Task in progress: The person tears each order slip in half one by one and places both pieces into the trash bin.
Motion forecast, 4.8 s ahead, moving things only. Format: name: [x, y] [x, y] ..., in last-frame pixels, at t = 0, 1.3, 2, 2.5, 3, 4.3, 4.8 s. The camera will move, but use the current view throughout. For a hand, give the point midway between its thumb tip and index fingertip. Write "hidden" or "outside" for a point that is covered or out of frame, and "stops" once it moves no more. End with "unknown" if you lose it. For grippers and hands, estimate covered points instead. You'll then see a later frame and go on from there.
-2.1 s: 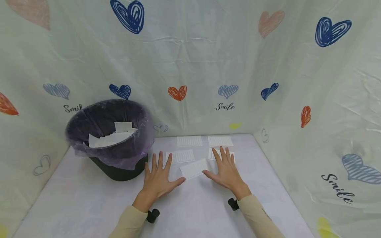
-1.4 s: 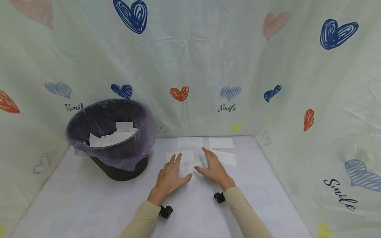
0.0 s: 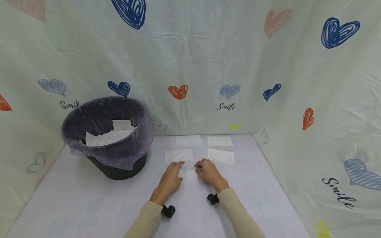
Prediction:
white lined order slip: [189, 175] [189, 180] [187, 182] [184, 184] [183, 183] [182, 177] [182, 177]
right hand: [194, 171] [188, 173] [186, 174] [184, 175] [187, 174] [192, 175] [192, 176]

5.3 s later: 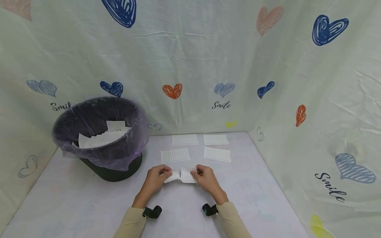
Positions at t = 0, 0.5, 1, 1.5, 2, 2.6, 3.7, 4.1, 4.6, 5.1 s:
white lined order slip: [177, 177] [175, 177] [170, 184] [166, 177] [162, 171] [160, 165] [127, 141] [109, 136] [90, 128] [89, 128]
torn half of order slip: hidden hidden [192, 172] [191, 171] [188, 162] [185, 154] [164, 128] [148, 121] [134, 116] [121, 117]
left hand: [169, 174] [169, 175] [168, 176] [163, 170] [159, 163] [157, 156] [124, 134] [107, 126] [82, 119] [80, 119]
right hand: [190, 175] [190, 175] [194, 172] [194, 168] [191, 161] [187, 150] [165, 122] [150, 114] [134, 108] [123, 110]

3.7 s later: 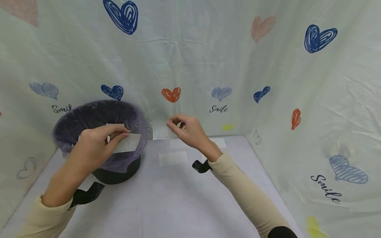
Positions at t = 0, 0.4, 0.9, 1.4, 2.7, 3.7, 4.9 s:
white lined order slip: [127, 143] [110, 137] [91, 130] [90, 130] hidden hidden hidden
torn half of order slip: [163, 130] [147, 123] [134, 118] [121, 119] hidden hidden hidden
left hand: [124, 136] [107, 128] [83, 121] [81, 121] [92, 124] [151, 134] [165, 165]
right hand: [164, 124] [149, 116] [134, 111] [124, 112] [126, 110] [170, 137] [174, 160]

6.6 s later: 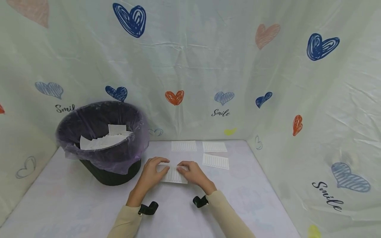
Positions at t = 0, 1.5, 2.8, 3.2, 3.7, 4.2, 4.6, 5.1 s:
white lined order slip: [173, 175] [175, 187] [173, 185] [173, 184] [171, 183] [171, 182] stops
left hand: [166, 166] [171, 180] [161, 179] [160, 180] [158, 180] stops
right hand: [174, 170] [173, 181] [179, 179] stops

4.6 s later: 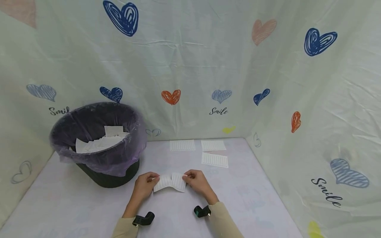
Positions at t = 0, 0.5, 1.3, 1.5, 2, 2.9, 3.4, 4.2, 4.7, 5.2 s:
white lined order slip: [170, 182] [169, 180] [166, 182] [165, 182] [163, 183] [159, 181] [160, 184] [157, 179] [156, 174] [144, 159]
torn half of order slip: hidden hidden hidden hidden hidden [181, 181] [182, 181] [180, 171] [176, 160] [168, 147]
left hand: [156, 179] [155, 180] [154, 181] [153, 181] [152, 180] [149, 179] [150, 179] [150, 171] [150, 166] [134, 150]
right hand: [181, 179] [181, 179] [183, 180] [183, 179] [183, 179] [184, 179] [186, 178] [183, 166] [179, 155] [171, 142]

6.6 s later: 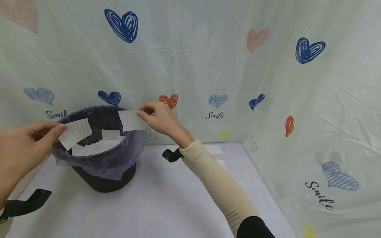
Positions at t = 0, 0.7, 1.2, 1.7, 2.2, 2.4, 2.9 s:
white lined order slip: [75, 133] [77, 123] [82, 128] [87, 130] [83, 133] [85, 137] hidden
torn half of order slip: [132, 120] [120, 124] [118, 128] [116, 127] hidden hidden hidden
left hand: [53, 125] [52, 124] [54, 128] [62, 132] [54, 133] [58, 133] [68, 133]
right hand: [133, 113] [124, 118] [122, 122] [119, 121] [121, 119] [131, 118] [157, 122]

